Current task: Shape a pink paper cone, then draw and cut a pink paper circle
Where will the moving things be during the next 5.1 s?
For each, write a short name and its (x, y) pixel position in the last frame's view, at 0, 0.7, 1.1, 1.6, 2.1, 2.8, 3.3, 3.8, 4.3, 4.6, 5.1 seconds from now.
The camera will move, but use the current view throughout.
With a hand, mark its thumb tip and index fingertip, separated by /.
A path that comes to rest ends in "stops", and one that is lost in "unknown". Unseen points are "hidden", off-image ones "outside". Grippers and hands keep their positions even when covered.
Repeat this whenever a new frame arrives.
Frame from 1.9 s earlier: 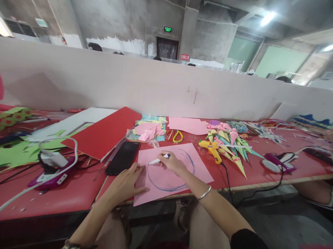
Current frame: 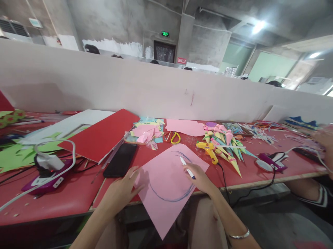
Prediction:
pink paper sheet with blue circle: (170, 178) (169, 198) (169, 195) (169, 195) (176, 167) (172, 163) (172, 168) stops
white marker with blue end: (187, 167) (183, 174) (186, 165) (188, 162) (188, 137) (180, 131) (169, 149) (169, 149) (168, 151) (166, 159) (164, 166)
left hand: (140, 183)/(140, 170) (151, 173)/(148, 165) (159, 173)/(155, 166) (158, 171)/(154, 160) (153, 164)/(152, 157) (150, 181)/(151, 165) (148, 184)/(151, 167) (148, 184)/(151, 168) (148, 184)/(150, 168) (148, 184)/(150, 169) (147, 185)/(148, 172)
right hand: (187, 173)/(182, 171) (184, 180)/(181, 183) (185, 172)/(182, 169) (186, 168)/(184, 165) (185, 140)/(184, 139) (175, 133)/(174, 131) (166, 146)/(165, 148) (167, 148)/(167, 150) (166, 150)/(165, 152) (166, 155)/(166, 161) (163, 162)/(164, 168)

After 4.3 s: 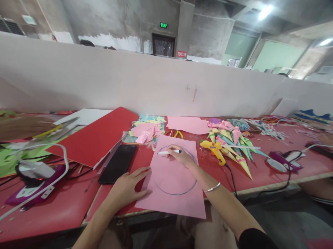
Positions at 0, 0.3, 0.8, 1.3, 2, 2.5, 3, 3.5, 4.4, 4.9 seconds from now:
pink paper sheet with blue circle: (175, 172) (175, 172) (175, 172) (175, 172) (175, 172) (175, 172) (180, 181) (179, 174) stops
white marker with blue end: (170, 152) (168, 162) (166, 170) (166, 166) (167, 159) (169, 154) (174, 160) (177, 158) (180, 156) (177, 150)
left hand: (149, 190)/(151, 171) (148, 190)/(150, 173) (148, 191)/(148, 176) (148, 191)/(148, 177) (147, 191)/(147, 177) (146, 191)/(147, 177) (147, 185)/(152, 182) (157, 153)/(158, 151) (155, 151)/(154, 147) (156, 154)/(161, 150)
right hand: (167, 151)/(167, 154) (168, 158)/(168, 164) (165, 166)/(166, 172) (165, 162)/(166, 166) (166, 156)/(166, 161) (167, 151)/(167, 153) (171, 156)/(170, 159) (175, 156)/(173, 159) (179, 151)/(175, 156) (176, 146)/(173, 150)

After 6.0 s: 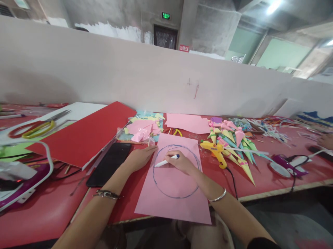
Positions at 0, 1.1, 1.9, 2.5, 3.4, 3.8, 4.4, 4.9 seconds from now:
white marker with blue end: (167, 161) (168, 156) (167, 171) (168, 160) (168, 156) (171, 152) (166, 170) (166, 171)
right hand: (166, 158)/(166, 163) (167, 152)/(166, 158) (166, 165)/(166, 174) (166, 155)/(164, 161) (165, 155)/(164, 157) (169, 150)/(167, 152) (164, 167)/(163, 172) (164, 168)/(163, 174)

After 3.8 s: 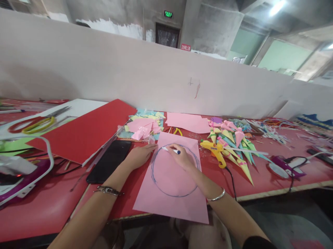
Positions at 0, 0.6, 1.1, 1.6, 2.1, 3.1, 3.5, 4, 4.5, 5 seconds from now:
pink paper sheet with blue circle: (175, 173) (175, 173) (175, 173) (175, 173) (175, 171) (175, 166) stops
white marker with blue end: (171, 150) (166, 168) (166, 169) (181, 157) (214, 177) (168, 168) (163, 162) (165, 166) (170, 171) (178, 174)
left hand: (149, 152)/(158, 146) (149, 152)/(158, 146) (150, 151)/(158, 146) (150, 151)/(157, 146) (152, 152)/(154, 147) (157, 188)/(147, 171) stops
right hand: (169, 149)/(167, 151) (163, 165)/(163, 170) (164, 166)/(163, 172) (182, 155)/(178, 162) (203, 170)/(201, 172) (156, 167)/(160, 171) (152, 161)/(156, 165) (155, 168)/(160, 172) (162, 175)/(166, 179) (169, 178)/(175, 183)

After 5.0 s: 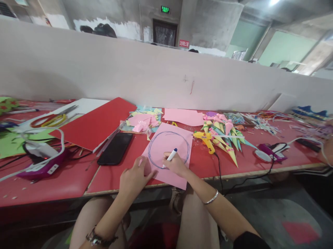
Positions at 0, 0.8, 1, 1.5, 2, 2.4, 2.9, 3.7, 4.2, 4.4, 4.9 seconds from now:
pink paper sheet with blue circle: (169, 153) (169, 153) (169, 153) (164, 155) (167, 167) (168, 169) (169, 170) (169, 170) (169, 170) (169, 170) (167, 165)
white marker with blue end: (170, 158) (182, 159) (191, 157) (193, 164) (182, 170) (179, 156) (155, 160) (161, 149) (169, 144) (172, 143) (182, 163)
left hand: (153, 169)/(146, 158) (153, 169)/(146, 158) (152, 169)/(146, 158) (151, 175)/(142, 169) (147, 175)/(147, 174) (140, 166)/(140, 155) (139, 165)/(141, 156) unknown
right hand: (163, 161)/(167, 164) (175, 161)/(180, 164) (183, 155)/(188, 161) (186, 159)/(182, 155) (175, 170)/(173, 164) (171, 154)/(166, 155) (149, 165)/(151, 166) (154, 149)/(156, 152) (164, 144)/(165, 147) (167, 143)/(167, 146) (178, 168)/(175, 159)

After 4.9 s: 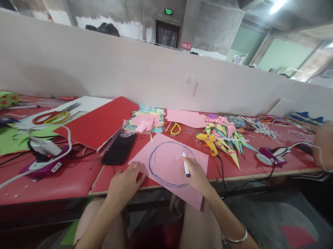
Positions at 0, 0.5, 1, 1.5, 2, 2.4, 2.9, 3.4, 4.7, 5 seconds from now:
white marker with blue end: (186, 164) (187, 157) (163, 158) (170, 146) (181, 144) (187, 145) (196, 149) (189, 165) (184, 212) (185, 213)
left hand: (142, 172)/(143, 167) (145, 172)/(147, 159) (144, 176)/(145, 160) (144, 175)/(145, 160) (144, 174)/(144, 160) (144, 174)/(144, 160) (144, 174)/(145, 160) (141, 159)/(151, 145) (162, 190)/(173, 194) (161, 191)/(171, 198)
right hand: (182, 169)/(179, 160) (183, 155)/(178, 153) (160, 158)/(161, 161) (167, 145)/(168, 148) (178, 142)/(179, 146) (184, 144)/(184, 147) (192, 148)/(190, 147) (195, 160)/(180, 160) (171, 203)/(164, 218) (179, 203)/(166, 219)

